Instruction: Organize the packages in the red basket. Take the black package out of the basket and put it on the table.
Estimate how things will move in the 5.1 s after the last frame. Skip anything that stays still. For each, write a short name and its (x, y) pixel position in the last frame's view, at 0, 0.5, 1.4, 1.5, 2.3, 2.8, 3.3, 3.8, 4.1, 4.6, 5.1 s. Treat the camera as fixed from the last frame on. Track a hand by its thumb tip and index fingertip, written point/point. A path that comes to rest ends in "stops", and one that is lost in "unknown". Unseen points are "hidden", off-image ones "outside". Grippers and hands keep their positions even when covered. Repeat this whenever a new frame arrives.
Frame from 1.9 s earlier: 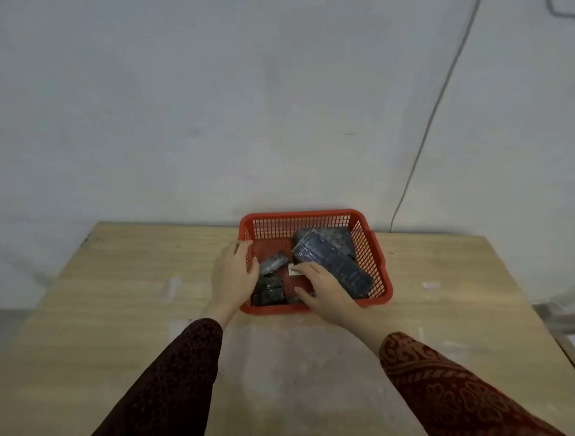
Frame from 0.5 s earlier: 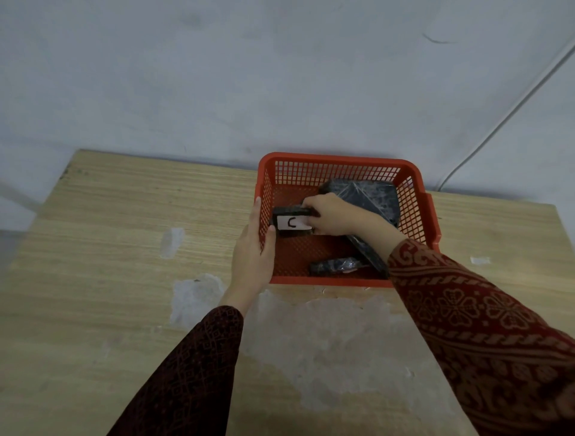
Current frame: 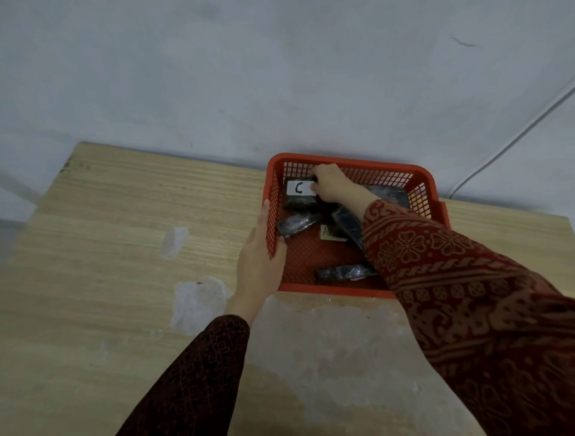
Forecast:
small black package labeled C: (298, 223) (298, 223) (298, 204) (306, 199) (292, 223) (292, 219) (297, 220) stops
long flat black package labeled A: (350, 227) (350, 227) (350, 227) (350, 227) (350, 227) (350, 227) (375, 236) (413, 247) (477, 351) (459, 359) (445, 362)
left hand: (281, 237)/(263, 198) (280, 238)/(263, 200) (280, 239)/(264, 200) (280, 239)/(264, 199) (278, 239)/(265, 199) (278, 238)/(266, 202) (351, 221)/(335, 193) (404, 248)/(388, 220) (471, 362)/(459, 339) (448, 368)/(440, 342) (324, 274)/(324, 266)
right hand: (313, 184)/(313, 177) (302, 200)/(308, 181) (297, 205)/(300, 197) (307, 201)/(305, 191) (298, 227)/(298, 213) (302, 225)/(300, 209) (406, 266)/(438, 252) (482, 285)/(510, 268) (549, 379)/(562, 365) (527, 385)/(534, 365) (377, 271)/(366, 260)

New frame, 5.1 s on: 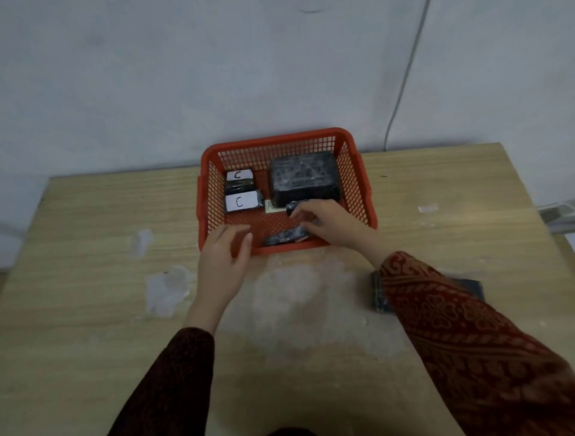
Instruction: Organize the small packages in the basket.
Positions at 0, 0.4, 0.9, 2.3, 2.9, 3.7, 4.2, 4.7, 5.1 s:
thin black package labeled B: (287, 236) (288, 238) (273, 230) (251, 241) stops
small narrow black package labeled A: hidden hidden hidden (325, 211) (256, 225) (237, 214) stops
small black package labeled A: (294, 207) (294, 207) (294, 207) (294, 207) (294, 207) (294, 207) (301, 214) (248, 225) (240, 228)
left hand: (247, 236)/(249, 230) (240, 245)/(242, 255) (240, 245)/(241, 253) (241, 245)/(242, 254) (226, 218)/(223, 204) (222, 219)/(225, 213) (222, 220)/(227, 215) (222, 220)/(226, 216) (222, 221)/(226, 220)
right hand: (301, 226)/(291, 218) (301, 239)/(292, 229) (271, 226)/(267, 227) (334, 212)/(335, 201) (257, 231)/(256, 217) (247, 214)/(245, 206) (306, 223)/(293, 207) (249, 236)/(243, 223) (240, 229)/(238, 225)

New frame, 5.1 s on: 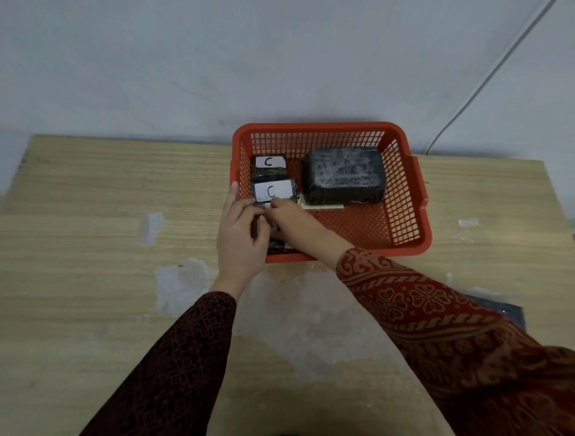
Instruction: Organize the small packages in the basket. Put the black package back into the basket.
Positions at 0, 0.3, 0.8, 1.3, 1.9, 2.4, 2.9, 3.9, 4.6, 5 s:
large thick black package labeled A: (344, 175) (344, 175) (344, 175) (344, 175) (345, 175) (370, 178) (374, 240) (374, 238) (340, 170) (343, 167)
thin black package labeled B: (282, 246) (282, 246) (292, 247) (322, 248) stops
left hand: (260, 217)/(263, 216) (261, 216)/(265, 216) (260, 217)/(264, 218) (282, 216)/(282, 204) (325, 203)/(308, 174) (346, 163)/(337, 166) (359, 241)/(335, 211) (359, 283)/(354, 264) (324, 175)/(308, 171) (333, 174)/(313, 162)
right hand: (272, 226)/(268, 220) (280, 230)/(277, 233) (287, 248)/(284, 240) (373, 254)/(370, 225) (364, 216)/(387, 178) (410, 189)/(424, 152) (434, 224)/(432, 218) (418, 231)/(416, 220) (374, 188)/(392, 173) (359, 197)/(378, 169)

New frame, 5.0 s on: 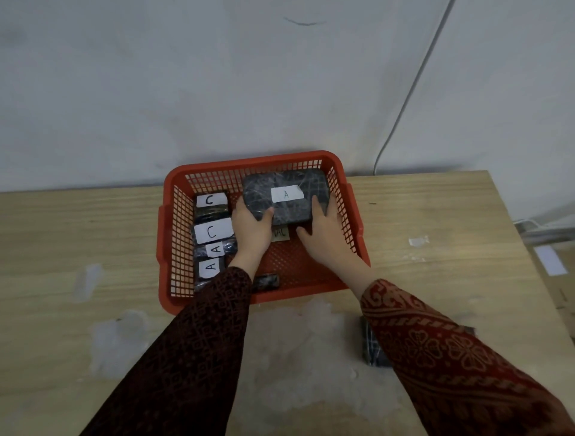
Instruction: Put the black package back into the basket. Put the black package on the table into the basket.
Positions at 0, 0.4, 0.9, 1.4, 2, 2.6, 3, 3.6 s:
long flat black package labeled A: (377, 347) (377, 347) (421, 345) (424, 341) (415, 353) (293, 250) (283, 247) (286, 247)
left hand: (271, 207)/(252, 196) (277, 214)/(256, 199) (384, 359)/(386, 338) (383, 348)/(374, 332) (377, 354)/(366, 334) (261, 267)/(234, 242) (261, 259)/(243, 240) (266, 261)/(242, 244)
right hand: (298, 229)/(317, 197) (334, 280)/(331, 257) (460, 377)/(473, 346) (472, 374)/(480, 337) (464, 354)/(461, 330) (349, 253)/(357, 226) (308, 265)/(319, 233) (307, 255)/(317, 242)

